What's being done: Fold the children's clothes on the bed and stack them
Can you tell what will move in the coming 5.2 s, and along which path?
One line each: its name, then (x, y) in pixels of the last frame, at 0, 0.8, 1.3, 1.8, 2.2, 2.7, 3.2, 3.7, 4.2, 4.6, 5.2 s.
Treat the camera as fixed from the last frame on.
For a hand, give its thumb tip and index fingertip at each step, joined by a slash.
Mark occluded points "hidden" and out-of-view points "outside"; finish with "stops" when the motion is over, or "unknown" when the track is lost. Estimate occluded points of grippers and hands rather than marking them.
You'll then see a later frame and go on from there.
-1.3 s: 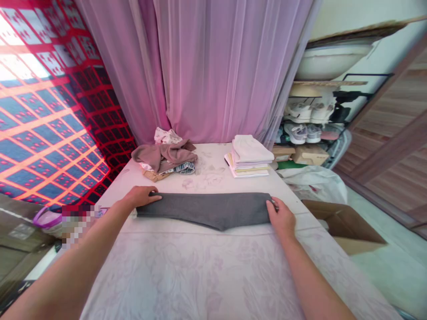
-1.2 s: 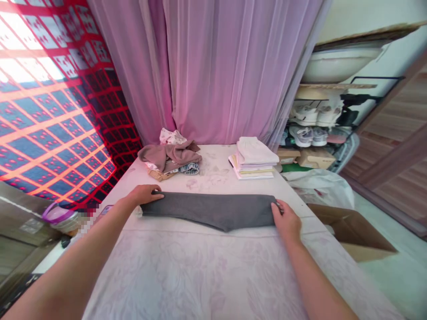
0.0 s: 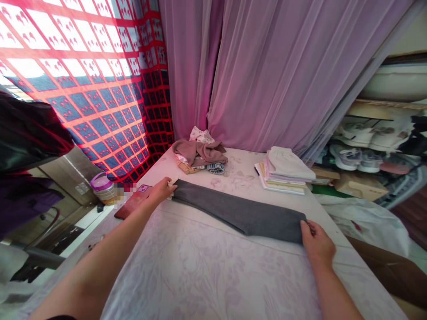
left hand: (176, 186)/(172, 183) (173, 190)/(170, 182) (206, 199)/(204, 190) (205, 202)/(202, 190) (203, 202)/(201, 189) (204, 202)/(201, 189) (204, 201)/(203, 191) (204, 201)/(203, 191) (203, 200)/(200, 191) (203, 201)/(200, 191) (194, 194)/(196, 186)
right hand: (303, 223)/(305, 222) (303, 223)/(305, 221) (303, 221)/(306, 221) (267, 207)/(265, 197) (252, 216)/(252, 205) (268, 219)/(267, 208) (273, 220)/(270, 214) stops

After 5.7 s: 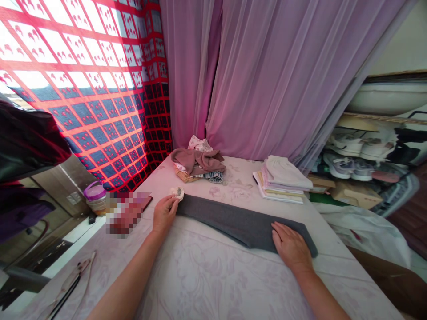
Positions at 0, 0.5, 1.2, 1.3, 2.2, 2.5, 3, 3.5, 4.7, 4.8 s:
left hand: (176, 200)/(179, 200) (172, 203)/(172, 197) (172, 207)/(174, 204) (172, 207)/(174, 204) (168, 203)/(168, 200) (167, 205)/(169, 198) (167, 200)/(168, 202) (166, 201)/(167, 199) (168, 205)/(168, 201) (168, 205)/(168, 201)
right hand: (274, 232)/(271, 225) (213, 198)/(208, 194) (178, 189)/(179, 191) (179, 188)/(180, 191) unknown

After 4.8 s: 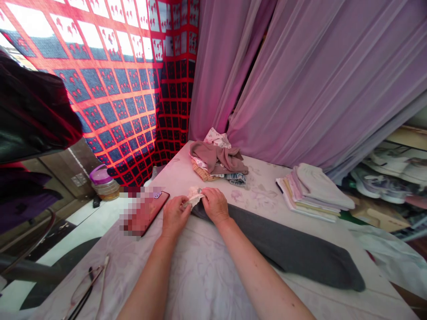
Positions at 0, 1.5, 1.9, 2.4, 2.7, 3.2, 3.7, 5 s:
left hand: (188, 205)/(188, 201) (196, 206)/(195, 206) (195, 205)/(190, 197) (191, 201)/(194, 205) (195, 206)/(194, 199) (190, 202)/(190, 202) (204, 203)/(201, 198) (207, 203)/(208, 210)
right hand: (203, 197)/(199, 195) (213, 190)/(211, 192) (215, 191)/(214, 191) (218, 192)/(219, 193) (219, 193)/(219, 194) (220, 189)/(218, 192) (209, 204)/(209, 198) (212, 204)/(211, 204)

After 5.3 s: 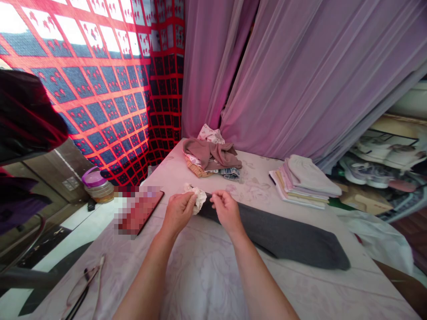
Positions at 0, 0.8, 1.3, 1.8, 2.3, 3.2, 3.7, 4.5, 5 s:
left hand: (197, 196)/(199, 204) (201, 204)/(200, 203) (203, 209)/(202, 208) (194, 206)/(197, 205) (196, 204)/(196, 204) (205, 203)/(204, 204) (208, 206)/(209, 211) stops
right hand: (212, 196)/(210, 195) (211, 200)/(208, 206) (216, 198)/(212, 202) (219, 197)/(214, 200) (219, 199)/(214, 202) (219, 202)/(220, 201) stops

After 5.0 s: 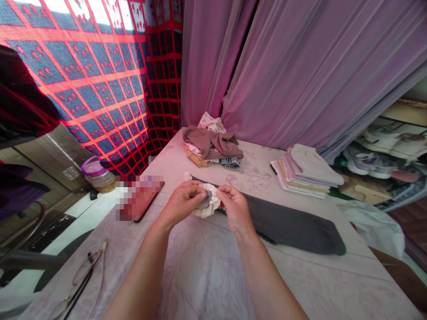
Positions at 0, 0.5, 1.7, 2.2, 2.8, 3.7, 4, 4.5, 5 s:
gray leggings with white ruffled cuffs: (256, 216) (264, 219) (268, 221) (268, 220) (267, 221) (266, 219) (260, 217) (257, 215) (263, 216)
left hand: (207, 193)/(209, 198) (203, 196)/(206, 195) (205, 203)/(212, 206) (205, 196)/(207, 199) (211, 213)/(212, 206) (186, 189)/(182, 180) (185, 186)/(184, 179) (179, 187)/(179, 179) (211, 202)/(209, 191)
right hand: (216, 190)/(219, 190) (230, 186)/(233, 186) (233, 189)/(237, 189) (232, 187)/(235, 186) (231, 190)/(234, 188) (237, 197)/(235, 194) (230, 204)/(226, 199) (227, 207)/(222, 201) (233, 203)/(229, 194)

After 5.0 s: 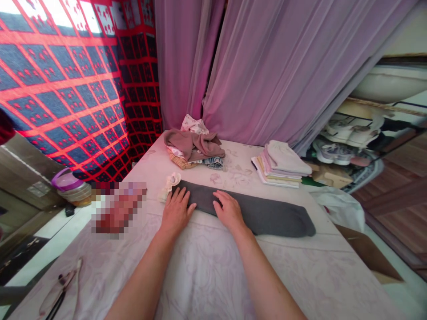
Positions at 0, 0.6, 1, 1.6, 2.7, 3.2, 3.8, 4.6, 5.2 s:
gray leggings with white ruffled cuffs: (244, 211) (236, 207) (236, 207) (239, 203) (240, 203) (238, 205) (236, 203) stops
left hand: (196, 203)/(193, 192) (194, 202)/(191, 192) (194, 202)/(190, 191) (242, 230)/(242, 230) (254, 238)/(254, 239) (253, 236)/(251, 236) (253, 228)/(251, 224) (248, 211)/(243, 216) (256, 235)/(254, 225)
right hand: (216, 202)/(213, 194) (268, 210)/(268, 200) (282, 213)/(279, 207) (311, 223)/(303, 222) (306, 220)/(305, 218) (306, 232)/(299, 219) (300, 228)/(298, 218) (295, 211)/(293, 208) (300, 214)/(299, 215)

